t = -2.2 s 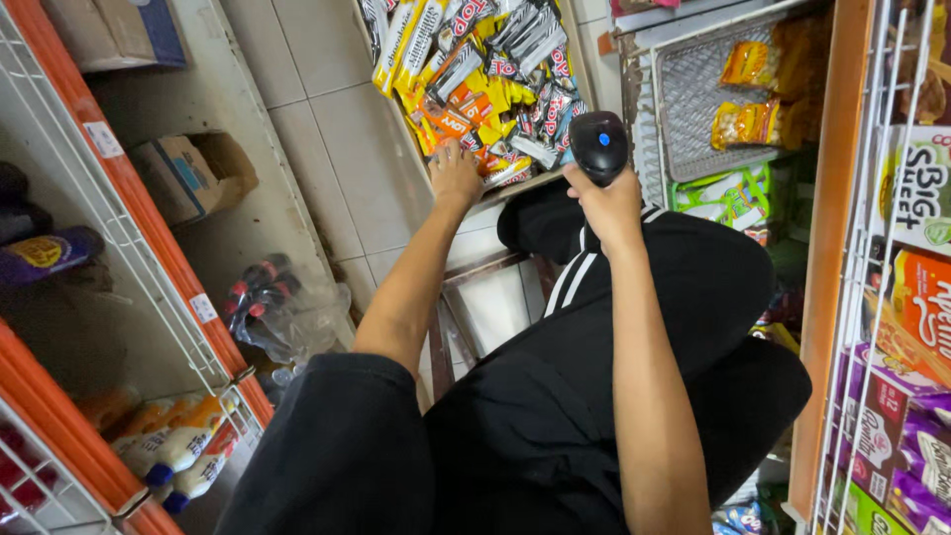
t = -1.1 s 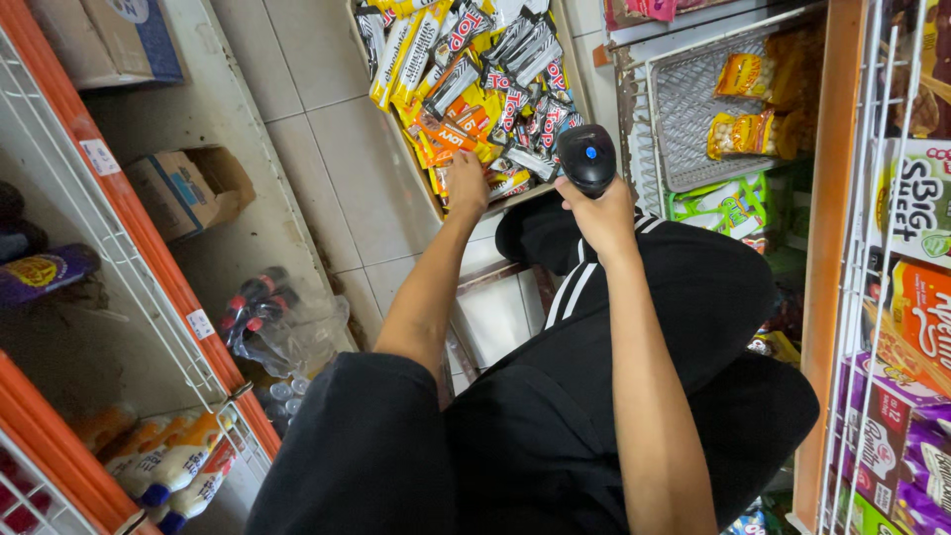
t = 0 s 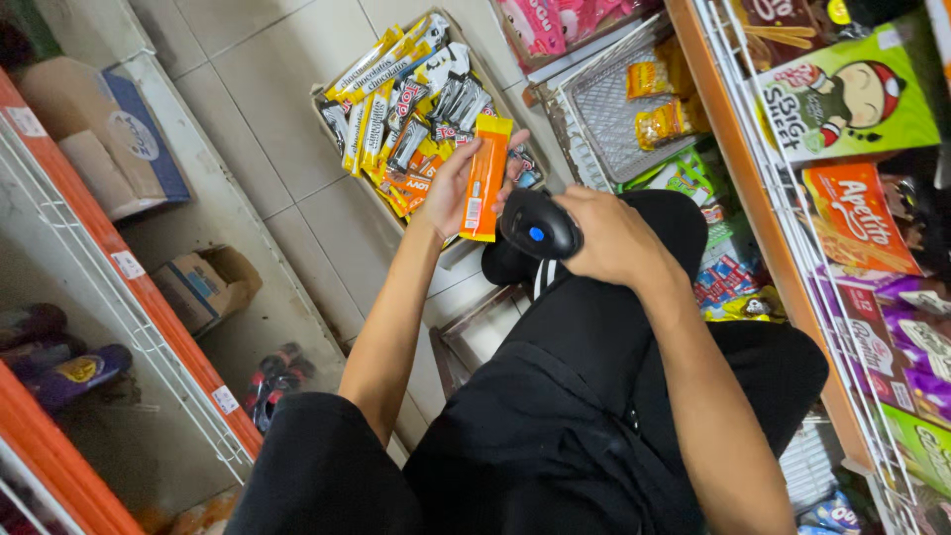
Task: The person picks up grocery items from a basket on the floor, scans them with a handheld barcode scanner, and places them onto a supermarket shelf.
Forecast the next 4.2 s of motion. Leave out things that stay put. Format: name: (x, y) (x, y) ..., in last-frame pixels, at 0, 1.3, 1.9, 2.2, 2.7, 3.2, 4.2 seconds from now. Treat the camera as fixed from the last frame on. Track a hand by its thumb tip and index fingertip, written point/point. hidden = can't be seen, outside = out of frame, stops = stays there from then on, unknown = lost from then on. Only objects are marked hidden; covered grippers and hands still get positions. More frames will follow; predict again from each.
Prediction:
black handheld barcode scanner: (539, 227) outside outside outside outside outside outside
orange Lovy snack bar: (486, 178) outside hidden hidden hidden hidden hidden
left hand: (476, 138)/(525, 134) outside outside outside outside outside outside
right hand: (558, 244)/(550, 215) outside outside outside outside outside outside

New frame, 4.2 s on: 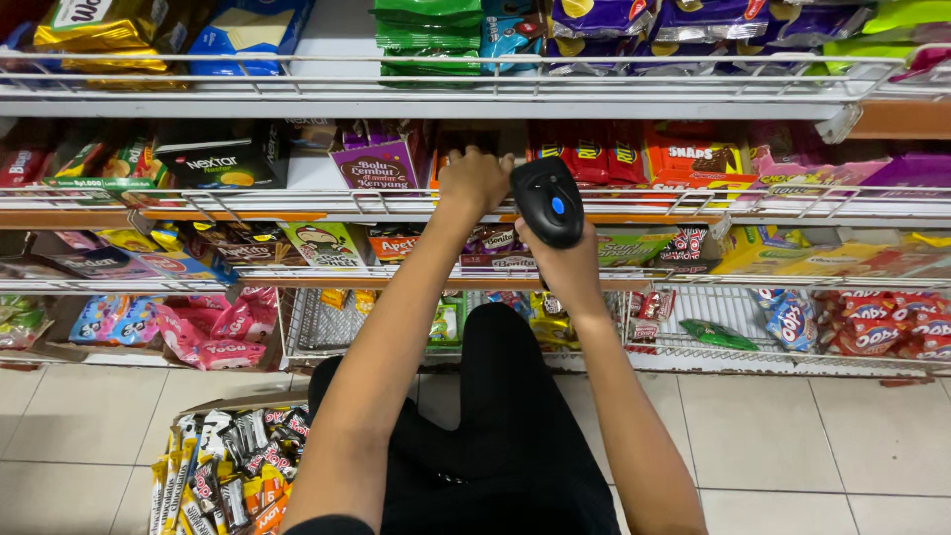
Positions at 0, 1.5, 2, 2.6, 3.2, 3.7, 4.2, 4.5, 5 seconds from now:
black handheld barcode scanner: (547, 204) (292, 408) (304, 420) (310, 426) (218, 487) (218, 410) (462, 296) (560, 281) (605, 289)
orange Lovy snack bar: hidden hidden hidden hidden (231, 511) (223, 452) (404, 328) (469, 243) (514, 191)
left hand: (509, 159)/(489, 172) (294, 480)/(295, 480) (348, 471)/(321, 477) (336, 475)/(319, 489) (265, 522)/(227, 521) (252, 470)/(209, 448) (411, 368)/(387, 317) (464, 272)/(459, 236) (512, 187)/(506, 167)
right hand: (519, 224)/(524, 216) (292, 433)/(297, 422) (312, 439)/(312, 427) (318, 447)/(320, 432) (242, 487)/(215, 480) (231, 441)/(219, 412) (416, 325)/(430, 298) (513, 293)/(529, 282) (560, 296)/(576, 284)

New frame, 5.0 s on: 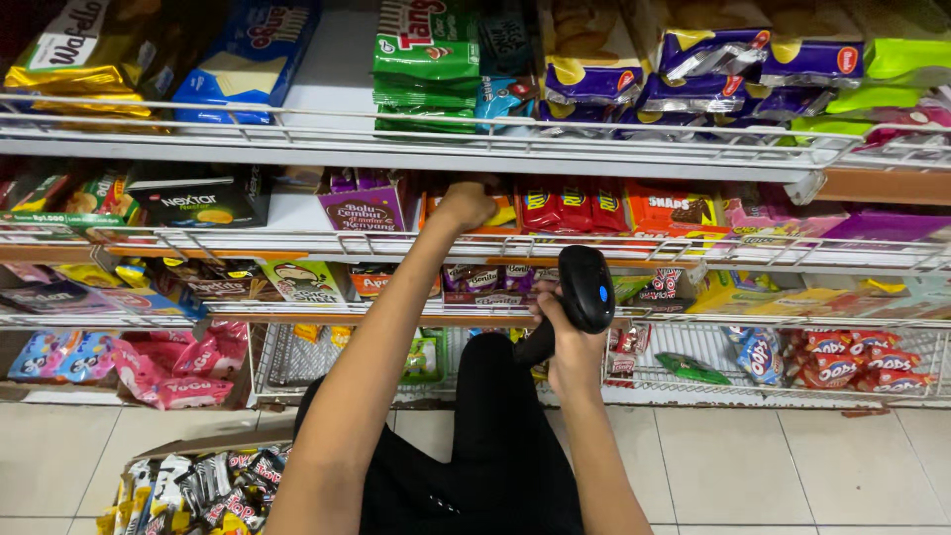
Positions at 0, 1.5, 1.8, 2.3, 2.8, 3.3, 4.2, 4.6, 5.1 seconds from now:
black handheld barcode scanner: (582, 293) (553, 285) (541, 285) (525, 289) (411, 339) (197, 461) (256, 480) (252, 486) outside
orange Lovy snack bar: hidden hidden hidden hidden hidden hidden hidden (272, 509) (217, 508)
left hand: (496, 205)/(490, 187) (507, 215)/(488, 223) (497, 246)/(491, 232) (483, 254)/(490, 215) (338, 375)/(328, 338) (271, 516)/(255, 512) (293, 509)/(272, 506) (279, 513)/(276, 510) outside/(224, 503)
right hand: (542, 299)/(557, 289) (519, 299)/(528, 280) (508, 300)/(516, 284) (491, 306)/(504, 284) (386, 367)/(390, 343) (204, 483)/(207, 467) (267, 493)/(262, 479) (266, 495)/(257, 483) (248, 534)/(234, 528)

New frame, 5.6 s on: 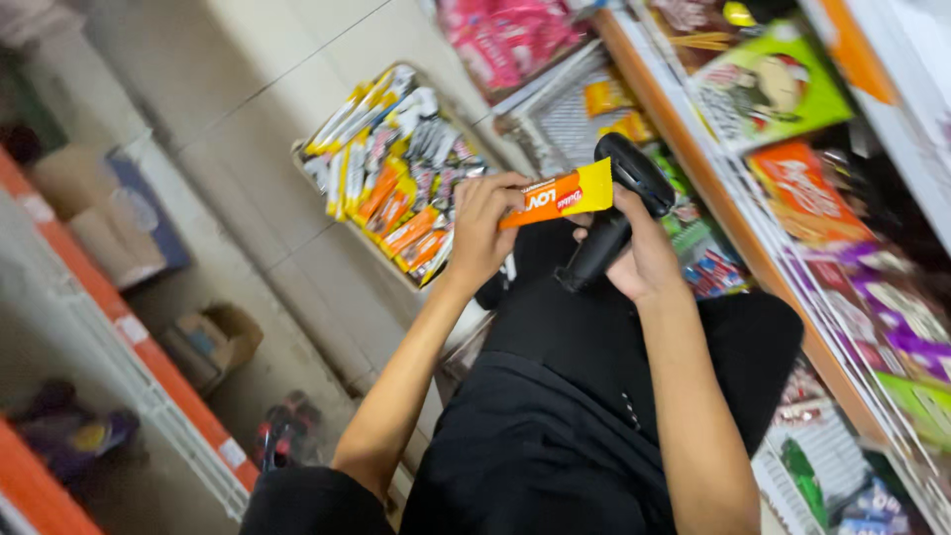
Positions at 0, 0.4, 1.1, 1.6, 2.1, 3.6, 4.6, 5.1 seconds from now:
black handheld barcode scanner: (627, 184) (810, 286) outside outside outside (452, 223) (400, 257) (410, 264)
orange Lovy snack bar: (554, 196) (701, 261) outside (936, 235) hidden hidden hidden hidden
orange Lovy snack bar: hidden hidden (625, 380) (625, 380) (625, 380) (381, 256) (380, 241) (375, 210)
left hand: (514, 217)/(516, 206) (636, 231)/(667, 163) outside outside/(950, 204) outside (392, 284)/(387, 273) (384, 258)/(372, 239) (396, 251)/(375, 206)
right hand: (616, 192)/(597, 182) (748, 300)/(772, 267) outside outside outside (437, 245)/(440, 241) (410, 269)/(408, 252) (422, 282)/(416, 260)

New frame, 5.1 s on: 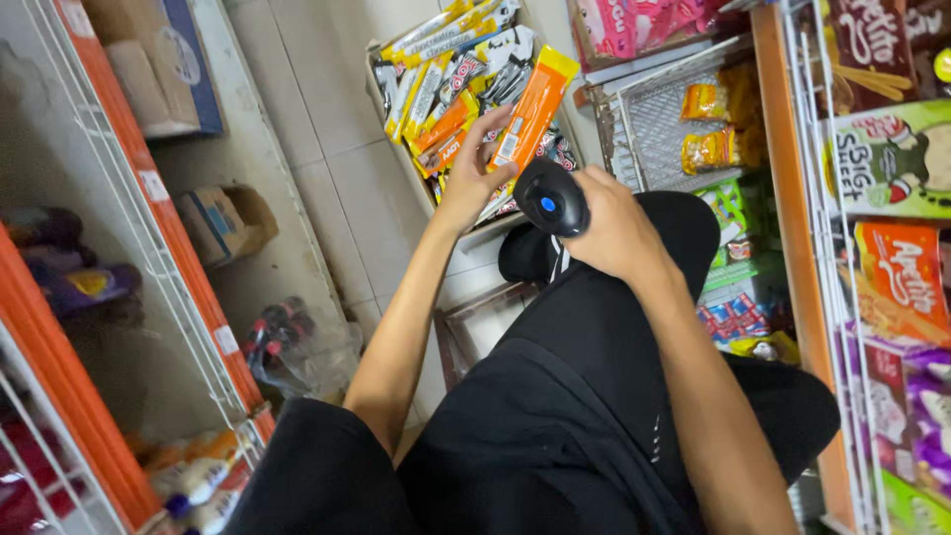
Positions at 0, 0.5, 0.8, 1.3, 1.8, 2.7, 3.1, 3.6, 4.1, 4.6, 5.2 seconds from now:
black handheld barcode scanner: (551, 198) (818, 191) outside outside outside outside (819, 308) (509, 189) (514, 197) (513, 188) (541, 249)
orange Lovy snack bar: (530, 116) (734, 185) outside outside outside hidden hidden hidden hidden hidden hidden
orange Lovy snack bar: hidden hidden hidden hidden hidden hidden (475, 190) (475, 190) (451, 193) (447, 188) (523, 187)
left hand: (517, 174)/(505, 110) (637, 189)/(676, 177) (787, 323)/(816, 288) outside outside outside (666, 224)/(683, 225) (448, 226)/(451, 215) (460, 223)/(458, 220) (446, 201)/(442, 199) (479, 169)/(515, 174)
right hand: (560, 224)/(561, 195) (755, 218)/(763, 185) (899, 356)/(934, 311) outside outside outside (782, 325)/(787, 297) (511, 213)/(521, 186) (517, 225)/(520, 198) (517, 214)/(521, 187) (548, 279)/(557, 247)

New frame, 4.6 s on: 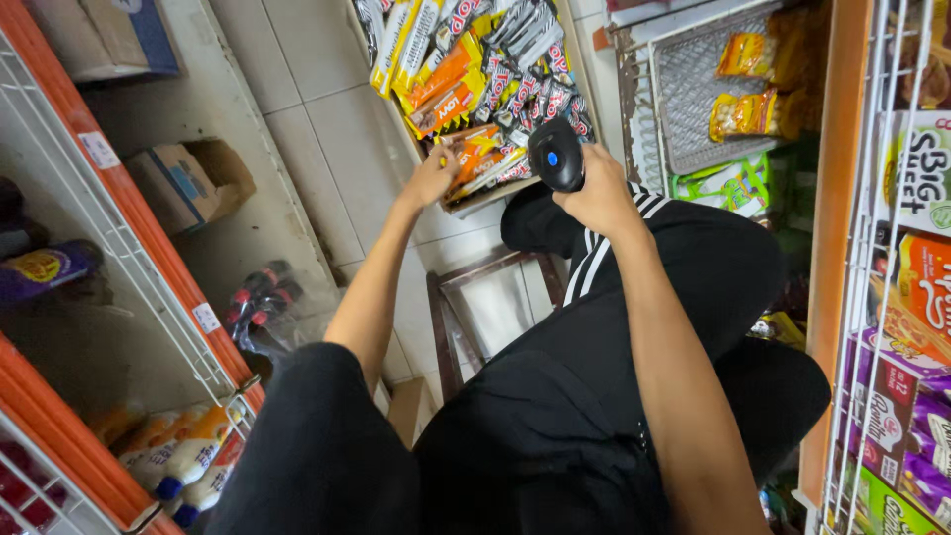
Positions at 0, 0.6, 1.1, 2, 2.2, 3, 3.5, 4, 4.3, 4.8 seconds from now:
black handheld barcode scanner: (556, 156) (622, 271) outside outside outside outside outside (741, 215) (569, 165) (576, 190)
orange Lovy snack bar: (468, 153) (661, 207) hidden outside outside hidden hidden hidden hidden hidden
left hand: (459, 162)/(453, 159) (524, 136)/(574, 144) outside outside outside outside outside (532, 186)/(543, 187) (457, 190)/(446, 170) (460, 209)/(451, 177)
right hand: (557, 191)/(567, 154) (627, 314)/(647, 269) outside outside outside outside outside (675, 254)/(675, 242) (553, 199)/(565, 188) (562, 220)/(567, 215)

